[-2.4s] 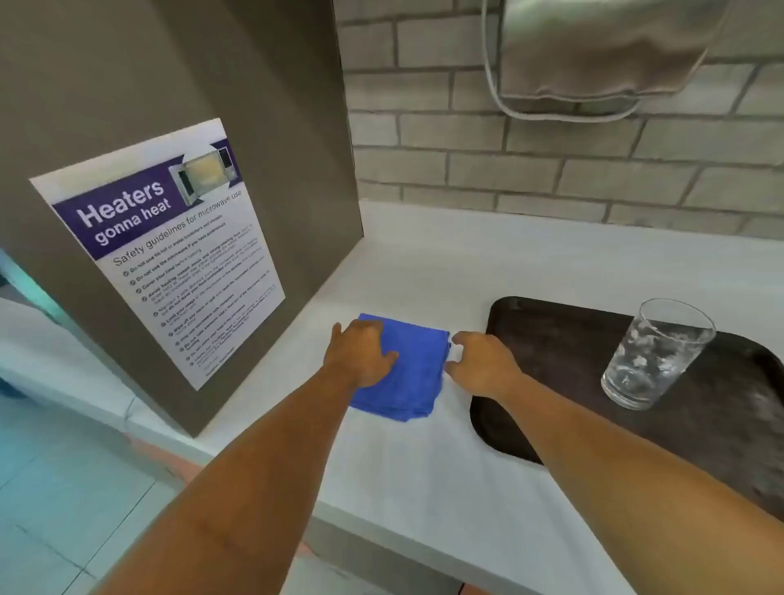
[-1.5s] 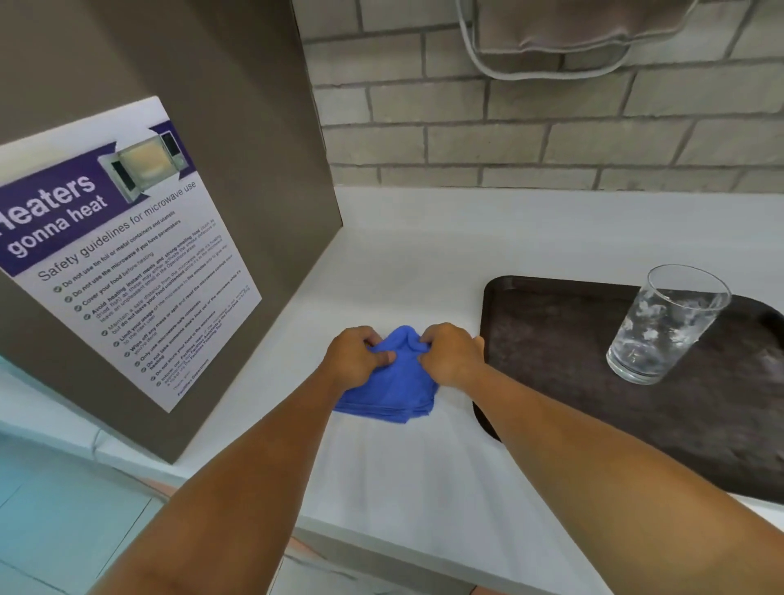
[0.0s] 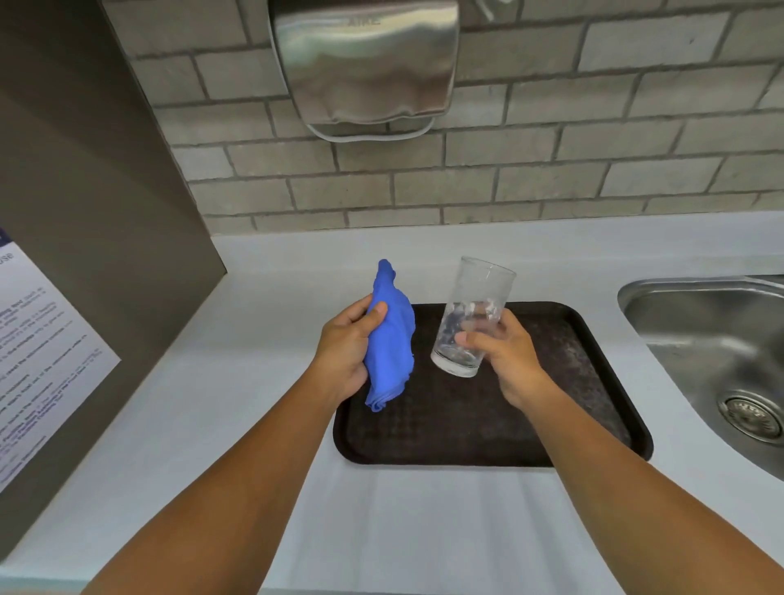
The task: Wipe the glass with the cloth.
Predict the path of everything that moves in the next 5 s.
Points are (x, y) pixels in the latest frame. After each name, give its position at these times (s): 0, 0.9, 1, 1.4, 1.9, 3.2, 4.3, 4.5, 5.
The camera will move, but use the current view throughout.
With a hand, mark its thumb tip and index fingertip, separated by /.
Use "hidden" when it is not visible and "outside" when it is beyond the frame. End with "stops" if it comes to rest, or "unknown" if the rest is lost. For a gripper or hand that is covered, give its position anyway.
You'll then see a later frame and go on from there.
blue cloth: (390, 337) (398, 264) (395, 262) (363, 282) (379, 254) (375, 304) (391, 277) (380, 308) (377, 305)
clear drinking glass: (472, 318) (433, 280) (432, 281) (413, 282) (418, 283) (417, 280) (427, 286) (422, 291) (419, 290)
left hand: (385, 308)/(386, 299) (409, 242)/(397, 229) (409, 246)/(382, 225) (351, 244)/(351, 229) (385, 228)/(373, 199) (364, 260)/(382, 270) (385, 254)/(383, 241) (362, 262)/(378, 288) (363, 256)/(379, 282)
right hand: (456, 342)/(469, 315) (422, 269)/(394, 278) (420, 271)/(394, 276) (414, 271)/(386, 279) (407, 276)/(373, 277) (428, 270)/(377, 282) (414, 288)/(392, 295) (427, 289)/(392, 297) (436, 280)/(383, 295)

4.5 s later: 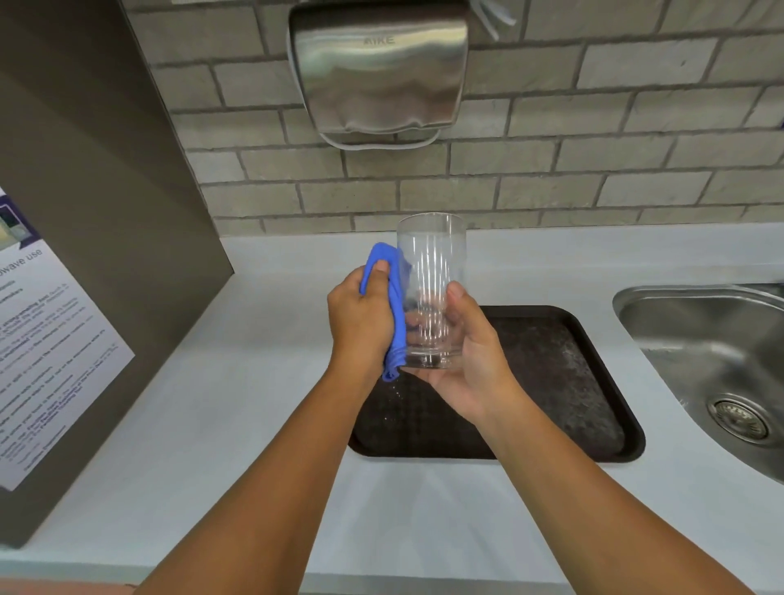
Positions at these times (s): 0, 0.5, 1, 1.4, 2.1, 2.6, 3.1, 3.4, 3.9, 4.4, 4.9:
blue cloth: (392, 307) (390, 304) (385, 290) (399, 263) (387, 301) (374, 302) (385, 287) (397, 270) (407, 266) (384, 301) (392, 282)
clear drinking glass: (432, 291) (430, 290) (420, 284) (435, 279) (430, 296) (414, 297) (422, 294) (437, 298) (442, 293) (421, 297) (432, 293)
left hand: (376, 263)/(391, 288) (377, 258)/(392, 282) (372, 250)/(380, 246) (400, 248)/(396, 228) (375, 250)/(386, 277) (354, 258)/(375, 284) (370, 250)/(383, 252) (403, 250)/(398, 238) (412, 252)/(407, 229) (361, 259)/(379, 289) (389, 246)/(400, 239)
right hand: (438, 289)/(403, 297) (447, 280)/(396, 295) (418, 284)/(397, 303) (419, 282)/(395, 291) (443, 293)/(396, 306) (427, 294)/(390, 305) (412, 306)/(403, 309) (419, 301)/(401, 306) (430, 295)/(398, 300) (440, 290)/(396, 304) (420, 302)/(403, 308)

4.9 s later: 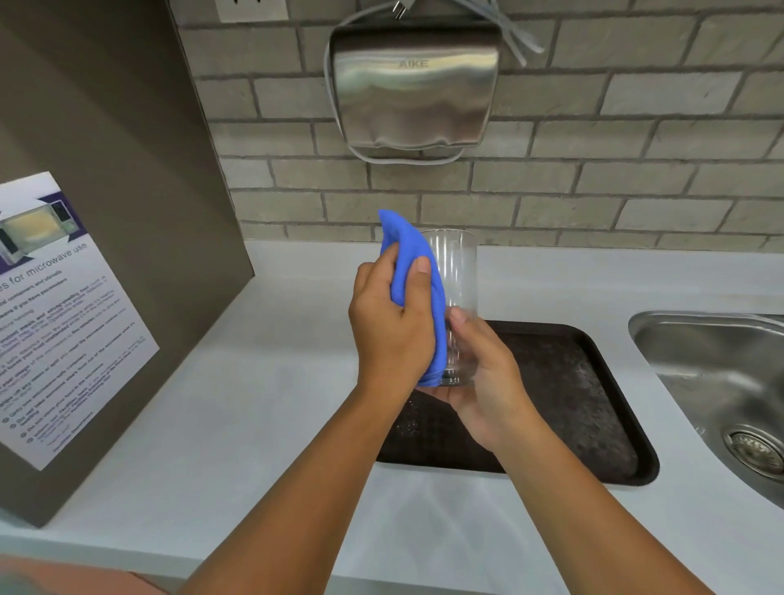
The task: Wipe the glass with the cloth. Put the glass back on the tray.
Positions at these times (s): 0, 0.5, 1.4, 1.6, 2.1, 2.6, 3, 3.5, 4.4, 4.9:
blue cloth: (419, 292) (399, 311) (418, 297) (406, 319) (423, 309) (415, 331) (421, 352) (417, 370) (420, 389) (416, 386)
clear drinking glass: (456, 304) (445, 303) (456, 308) (445, 313) (461, 317) (458, 312) (466, 327) (510, 349) (513, 355) (512, 356)
left hand: (418, 257)/(430, 251) (389, 263)/(402, 288) (418, 275)/(426, 274) (392, 274)/(398, 311) (425, 282)/(428, 289) (405, 279)/(422, 299) (424, 301)/(434, 328) (410, 326)/(420, 330) (411, 340)/(415, 352) (409, 338)/(414, 349)
right hand: (445, 312)/(425, 317) (450, 313)/(417, 317) (455, 311)/(419, 320) (455, 318)/(412, 320) (441, 324)/(422, 325) (469, 314)/(424, 315) (479, 332)/(434, 329) (491, 368)/(507, 344) (489, 377)/(512, 346) (489, 378)/(508, 348)

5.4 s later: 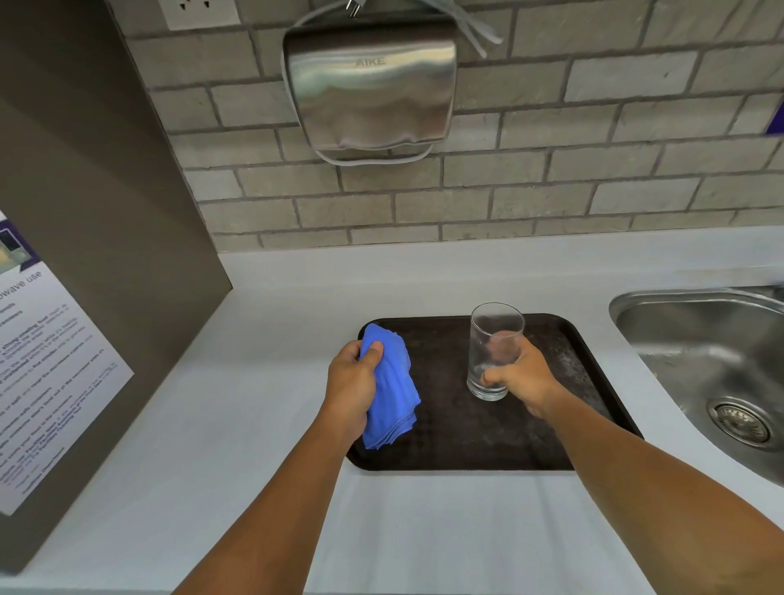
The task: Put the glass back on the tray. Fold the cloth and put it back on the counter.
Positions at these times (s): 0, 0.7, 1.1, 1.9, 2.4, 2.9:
blue cloth: (390, 388) (388, 383) (348, 388) (267, 397) (231, 450) (276, 426)
left hand: (378, 341)/(383, 351) (385, 341)/(386, 346) (367, 364)/(362, 353) (253, 397)/(261, 349) (188, 439)/(193, 430) (255, 377)/(254, 381)
right hand: (482, 381)/(485, 346) (507, 403)/(519, 383) (373, 323)/(356, 338) (282, 378)/(290, 351) (256, 424)/(267, 413) (300, 369)/(314, 379)

